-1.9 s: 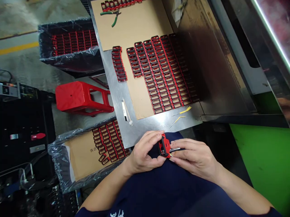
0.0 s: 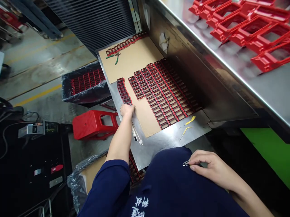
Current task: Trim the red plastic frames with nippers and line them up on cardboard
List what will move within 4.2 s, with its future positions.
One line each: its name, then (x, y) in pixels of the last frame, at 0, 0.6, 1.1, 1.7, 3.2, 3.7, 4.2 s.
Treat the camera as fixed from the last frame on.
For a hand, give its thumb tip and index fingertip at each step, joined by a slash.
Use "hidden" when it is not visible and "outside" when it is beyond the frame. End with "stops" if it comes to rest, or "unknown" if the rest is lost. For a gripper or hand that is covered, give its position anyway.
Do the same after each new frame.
red and black plastic frame: (140, 98) (141, 97) (172, 154) (175, 162) (174, 162) stops
small metal nippers: (187, 163) (194, 163) (175, 151) (185, 153) (186, 165) (185, 166) (185, 169)
left hand: (133, 105)/(126, 105) (144, 99)/(144, 100) (175, 155)/(169, 143) (182, 174)/(175, 148) (185, 181)/(173, 151) (185, 183)/(173, 153) (184, 181)/(172, 153)
right hand: (190, 166)/(188, 167) (198, 165)/(200, 170) (179, 152)/(179, 152) (190, 157)/(189, 154) (184, 172)/(184, 172) (185, 173)/(182, 173) (184, 172)/(190, 177)

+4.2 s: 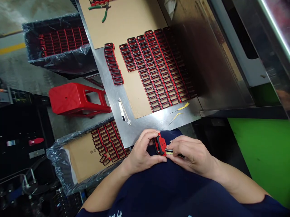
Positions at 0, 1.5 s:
red and black plastic frame: (160, 145) (119, 87)
small metal nippers: (170, 151) (186, 120)
left hand: (167, 161)/(159, 136) (125, 85)/(115, 86)
right hand: (169, 154)/(175, 158) (187, 119)/(188, 121)

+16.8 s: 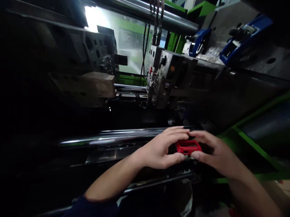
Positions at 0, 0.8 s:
plain red plastic frame: (188, 147) (178, 140)
left hand: (184, 154)/(190, 137) (178, 150)/(174, 136)
right hand: (194, 151)/(190, 139) (187, 152)/(187, 145)

